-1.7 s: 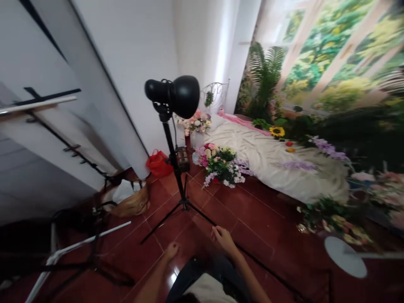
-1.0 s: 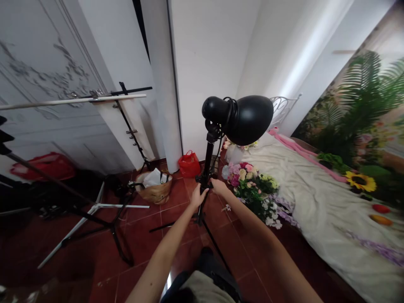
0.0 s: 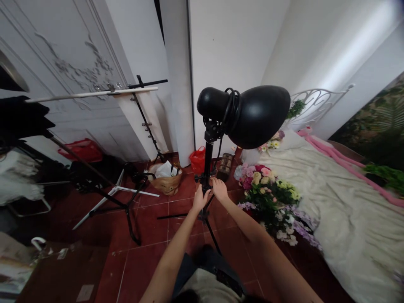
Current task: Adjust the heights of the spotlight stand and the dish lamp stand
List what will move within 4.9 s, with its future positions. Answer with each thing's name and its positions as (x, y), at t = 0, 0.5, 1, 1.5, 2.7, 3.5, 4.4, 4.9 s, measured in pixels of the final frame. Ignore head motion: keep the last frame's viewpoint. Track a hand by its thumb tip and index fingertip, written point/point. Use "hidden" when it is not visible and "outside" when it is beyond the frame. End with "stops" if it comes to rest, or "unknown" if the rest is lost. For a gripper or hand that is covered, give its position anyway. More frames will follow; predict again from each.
black dish lamp on tripod stand: (206, 172) (207, 172) (207, 173) (206, 172) (209, 143) (212, 147) stops
left hand: (210, 190)/(206, 185) (209, 190)/(206, 185) (209, 190)/(206, 186) (207, 192)/(207, 186) (212, 178)/(208, 183) stops
right hand: (214, 186)/(211, 179) (215, 192)/(214, 187) (218, 213)/(217, 197) (199, 183)/(205, 175) (195, 150)/(203, 147) (209, 195)/(212, 184) (215, 187)/(213, 183) (214, 183)/(215, 181)

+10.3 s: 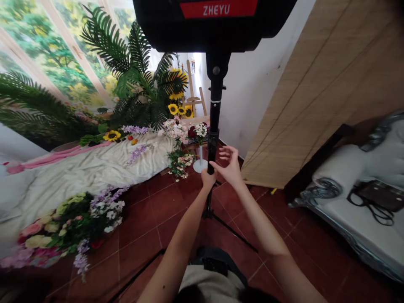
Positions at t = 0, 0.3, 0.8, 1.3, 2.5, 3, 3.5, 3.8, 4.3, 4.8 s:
black ZHEYU spotlight on tripod stand: (213, 138) (213, 139) (214, 114) (212, 143) (210, 164) stops
right hand: (213, 163)/(223, 150) (204, 145)/(212, 134) (203, 122)/(212, 106) (204, 147)/(212, 136) (205, 177)/(211, 166) (219, 180)/(217, 186) (220, 186)/(217, 188) (226, 181)/(218, 190) (220, 187)/(219, 184) (222, 184)/(220, 188)

